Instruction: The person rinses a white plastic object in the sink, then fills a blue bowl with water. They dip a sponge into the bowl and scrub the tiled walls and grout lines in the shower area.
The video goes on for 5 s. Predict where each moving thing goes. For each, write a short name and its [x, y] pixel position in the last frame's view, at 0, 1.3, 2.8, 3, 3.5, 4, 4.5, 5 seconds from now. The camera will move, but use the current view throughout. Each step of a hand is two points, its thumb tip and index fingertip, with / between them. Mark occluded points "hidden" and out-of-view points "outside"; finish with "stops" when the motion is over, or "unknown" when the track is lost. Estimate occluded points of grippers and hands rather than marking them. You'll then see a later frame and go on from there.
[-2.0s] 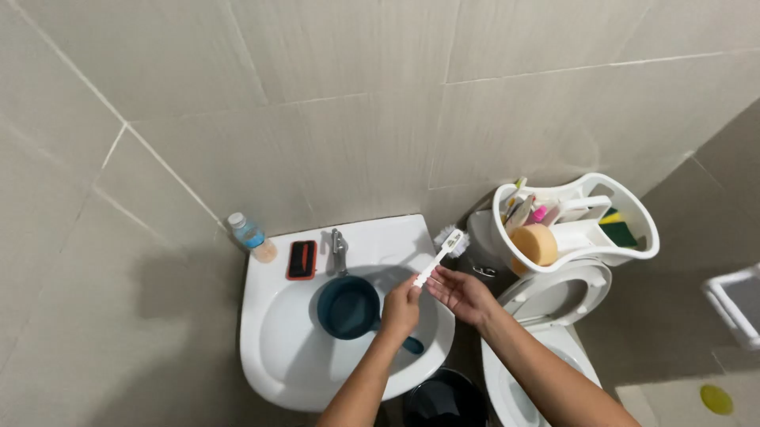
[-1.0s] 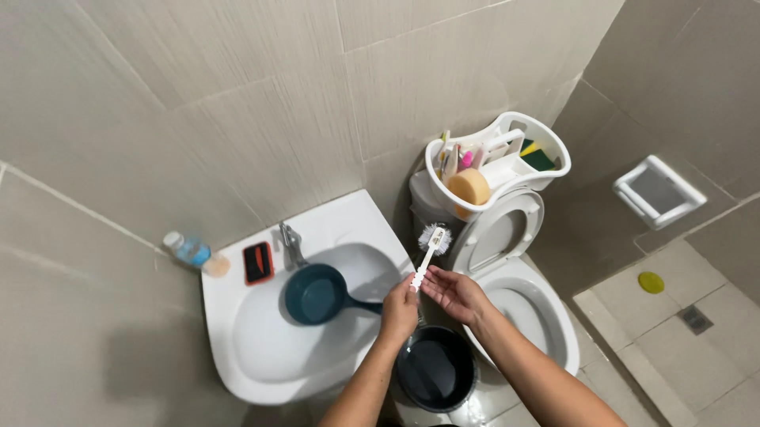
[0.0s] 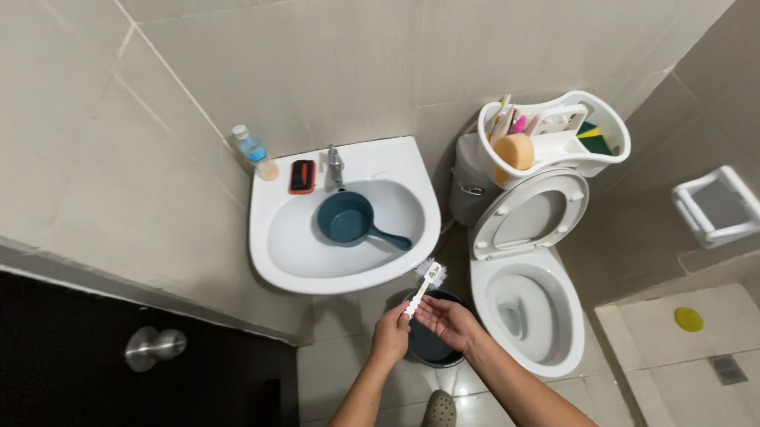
white toilet brush: [423, 289] [471, 346] [565, 426] outside outside outside outside outside
left hand: [405, 314]/[408, 301] [445, 362]/[452, 350] [532, 423]/[546, 425] outside outside outside outside outside
right hand: [431, 300]/[422, 298] [472, 363]/[465, 357] outside/[551, 425] outside outside outside outside outside

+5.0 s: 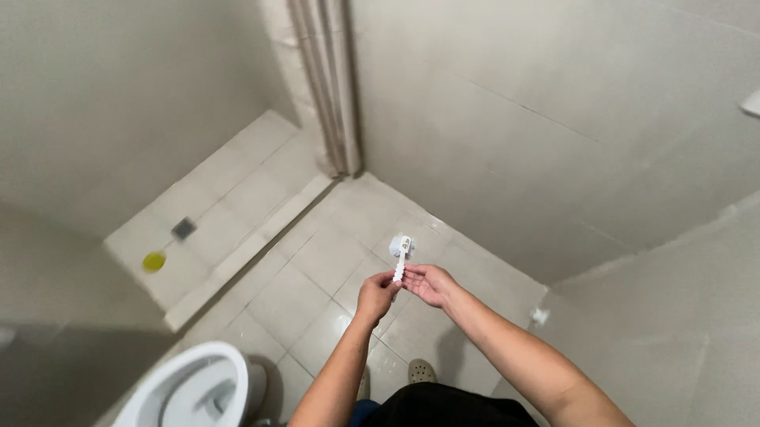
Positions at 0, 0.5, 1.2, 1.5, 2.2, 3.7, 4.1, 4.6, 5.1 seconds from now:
white toilet brush: [401, 259] [407, 254] [455, 267] [496, 258] [559, 224] [576, 259] [575, 267] [558, 273] [550, 276]
left hand: [403, 284]/[398, 275] [402, 283]/[406, 267] [443, 285]/[446, 277] [475, 276]/[476, 269] [530, 247]/[533, 241] [551, 269]/[557, 271] [546, 278]/[552, 279] stops
right hand: [405, 265]/[400, 266] [421, 266]/[418, 266] [463, 285]/[459, 286] [490, 280]/[484, 281] [527, 270]/[525, 270] [538, 277]/[544, 278] [538, 283]/[544, 285] [529, 287]/[539, 287] [538, 282]/[542, 284]

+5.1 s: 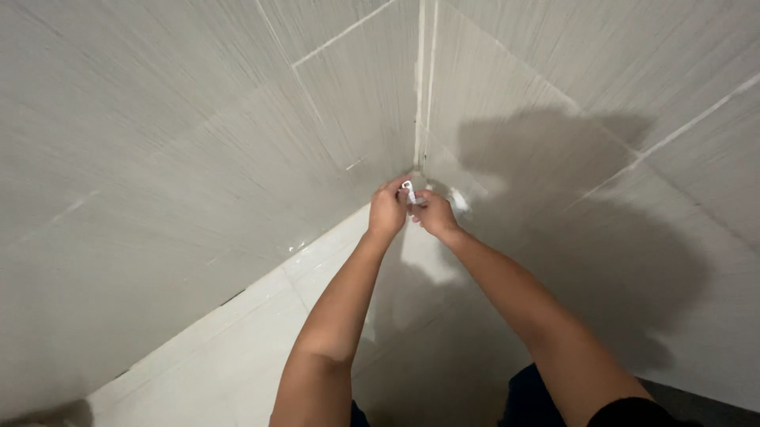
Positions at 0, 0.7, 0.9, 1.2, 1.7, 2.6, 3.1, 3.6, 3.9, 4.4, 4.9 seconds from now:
white toilet brush: [412, 197] [407, 194] [411, 190] [416, 180] [419, 174] [394, 169] stops
left hand: [405, 190]/[409, 177] [395, 189]/[395, 177] [401, 190]/[400, 180] [404, 191]/[404, 180] [395, 214]/[395, 204] [369, 199]/[366, 193] [326, 221]/[329, 218] [185, 263]/[226, 253] outside/[109, 313] unknown
right hand: [408, 204]/[412, 195] [403, 195]/[409, 191] [408, 192]/[414, 186] [415, 181]/[415, 176] [420, 183]/[421, 164] [377, 193]/[371, 198] [336, 219]/[332, 229] [239, 256]/[237, 270] [151, 313]/[157, 330] outside outside

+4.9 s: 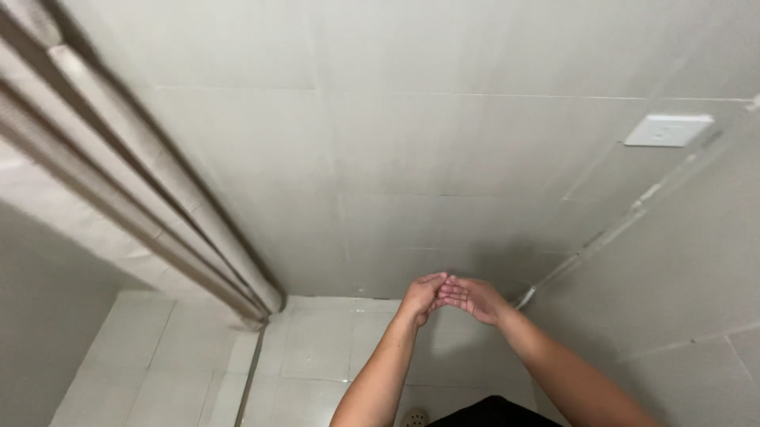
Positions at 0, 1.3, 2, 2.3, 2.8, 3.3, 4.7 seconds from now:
left hand: [446, 273]/[451, 276] [398, 286]/[389, 285] outside/[346, 425] outside outside outside outside
right hand: [451, 277]/[445, 282] [405, 278]/[398, 284] [356, 385]/[349, 393] outside outside outside outside

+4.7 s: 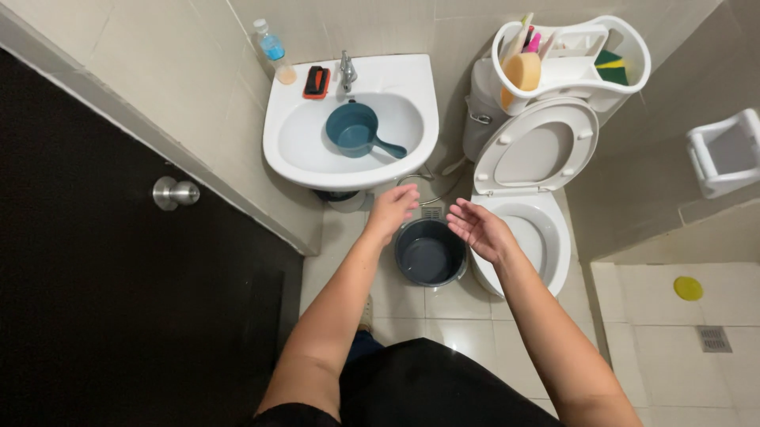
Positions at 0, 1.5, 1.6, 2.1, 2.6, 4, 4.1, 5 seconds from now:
chrome faucet handle: [344, 62] [344, 62] [344, 62] [344, 62] [343, 63] [356, 71] stops
left hand: [414, 190]/[415, 185] [359, 130]/[358, 127] [361, 133]/[360, 131] [350, 104]/[351, 104] [348, 108]/[351, 109] [332, 114]/[336, 112] [327, 114]/[326, 113] [348, 93]/[355, 96]
right hand: [468, 205]/[458, 201] [392, 126]/[384, 130] [393, 125]/[386, 128] [375, 100]/[373, 104] [341, 76]/[347, 77] [337, 101]/[339, 100] [337, 99]/[338, 96] [353, 101]/[347, 111]

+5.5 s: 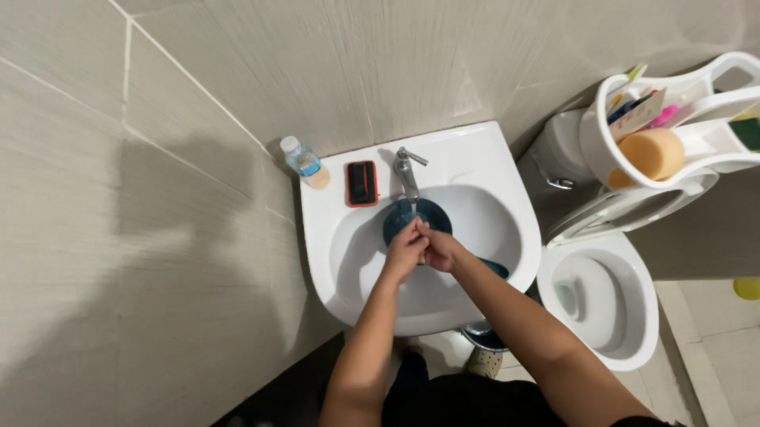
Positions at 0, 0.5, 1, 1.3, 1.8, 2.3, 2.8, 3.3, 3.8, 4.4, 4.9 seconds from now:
left hand: [431, 239]/[422, 216] [409, 215]/[400, 207] [437, 226]/[429, 216] [427, 238]/[412, 226] [425, 249]/[413, 237] [417, 253]/[408, 241] [410, 215]/[402, 202] [411, 200]/[411, 194] [409, 194]/[407, 198] [406, 197]/[407, 194] [389, 190]/[387, 187]
right hand: [415, 221]/[409, 230] [442, 220]/[434, 216] [465, 232]/[454, 227] [462, 245]/[451, 240] [459, 248]/[446, 247] [453, 250]/[442, 251] [438, 213]/[429, 210] [428, 177]/[430, 173] [423, 156]/[421, 155] [402, 209]/[401, 204] [406, 210]/[403, 208]

